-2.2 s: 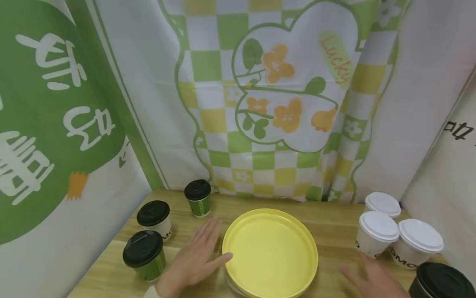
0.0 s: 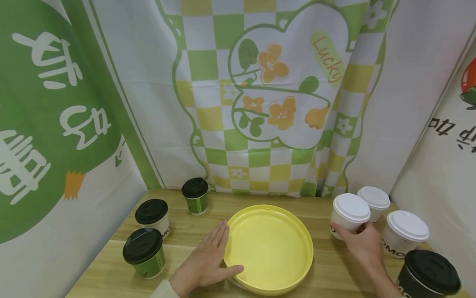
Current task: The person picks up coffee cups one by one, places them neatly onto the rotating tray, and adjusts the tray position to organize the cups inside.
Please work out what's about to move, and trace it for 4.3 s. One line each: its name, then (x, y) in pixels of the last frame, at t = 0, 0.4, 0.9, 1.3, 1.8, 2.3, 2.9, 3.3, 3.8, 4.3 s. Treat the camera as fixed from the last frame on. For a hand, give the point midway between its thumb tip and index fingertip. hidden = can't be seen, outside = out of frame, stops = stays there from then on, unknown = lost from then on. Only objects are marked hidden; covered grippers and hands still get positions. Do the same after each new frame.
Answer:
white cup with white lid: (348, 217) (323, 209) (289, 215) (264, 223) (243, 233) (239, 238) stops
right hand: (333, 219) (310, 212) (276, 218) (252, 225) (235, 237) (231, 242) (231, 245) (244, 242) (278, 241) (323, 244)

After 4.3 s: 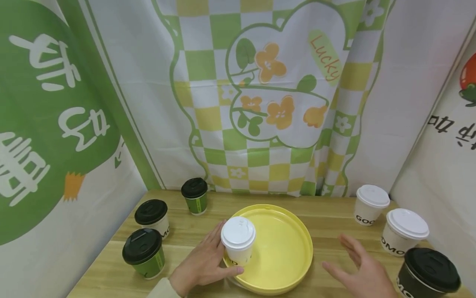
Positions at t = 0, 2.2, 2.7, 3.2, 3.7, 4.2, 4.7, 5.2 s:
white cup with white lid: (239, 240) (238, 238) (237, 233) (238, 227) (241, 222) (242, 219) stops
black cup with black lid: (427, 276) (425, 275) (403, 269) (384, 263) (345, 249) (296, 244) (259, 242) (243, 245)
left hand: (231, 241) (230, 240) (224, 234) (226, 244) (218, 240) unknown
right hand: (322, 243) outside unknown

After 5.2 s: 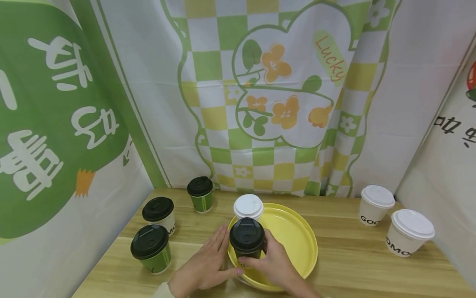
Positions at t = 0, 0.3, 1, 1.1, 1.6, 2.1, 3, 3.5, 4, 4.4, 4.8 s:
white cup with white lid: (248, 215) (248, 215) (248, 215) (248, 215) (248, 215) (252, 213) (259, 209) (262, 209) (270, 208) (274, 209) (274, 209)
black cup with black lid: (248, 243) (245, 242) (245, 241) (245, 241) (245, 241) (244, 237) (243, 230) (243, 227) (246, 220) stops
white cup with white lid: (409, 233) (409, 233) (409, 233) (409, 233) (409, 233) (409, 233) (409, 233) (409, 233) (410, 232) (408, 232) (397, 229)
right hand: (239, 241) (237, 240) (238, 242) (241, 242) (276, 234) (322, 240) unknown

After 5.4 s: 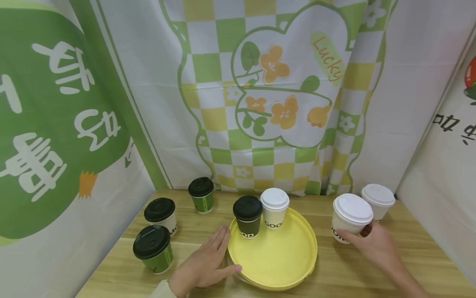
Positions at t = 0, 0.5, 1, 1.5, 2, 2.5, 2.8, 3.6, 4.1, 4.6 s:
white cup with white lid: (274, 209) (274, 209) (274, 209) (274, 209) (274, 209) (274, 209) (274, 209) (285, 212) (290, 215) (295, 220)
black cup with black lid: (248, 217) (248, 217) (248, 217) (248, 217) (248, 217) (248, 217) (248, 217) (256, 210) (262, 209) (268, 208)
white cup with white lid: (350, 219) (310, 224) (272, 236) (249, 242) (246, 242) (246, 242) (246, 242) (243, 232) (243, 226) (246, 220)
right hand: (336, 221) (298, 228) (260, 239) (239, 246) (237, 244) (238, 244) (252, 244) (330, 224) (369, 216) (369, 210)

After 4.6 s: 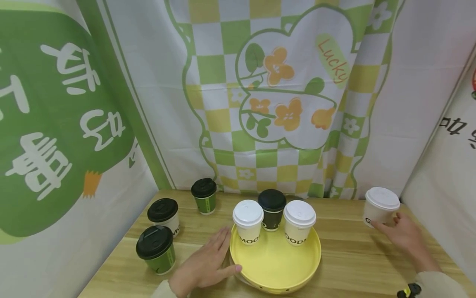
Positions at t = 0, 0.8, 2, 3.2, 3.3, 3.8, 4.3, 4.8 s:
white cup with white lid: (298, 223) hidden (303, 231) stops
white cup with white lid: (379, 208) (380, 208) (360, 209) (354, 221) (349, 223) (310, 232) (279, 240) (255, 241)
right hand: (373, 214) (368, 209) (349, 211) (342, 225) (337, 226) (300, 234) (268, 242) (247, 242)

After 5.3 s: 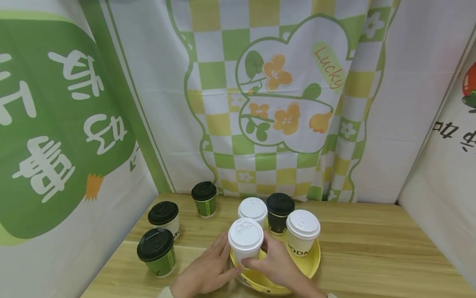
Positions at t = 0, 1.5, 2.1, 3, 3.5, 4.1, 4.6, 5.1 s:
right hand: (238, 243) (243, 245) (272, 256) (302, 247) (298, 247) (298, 248) (294, 250) (294, 251)

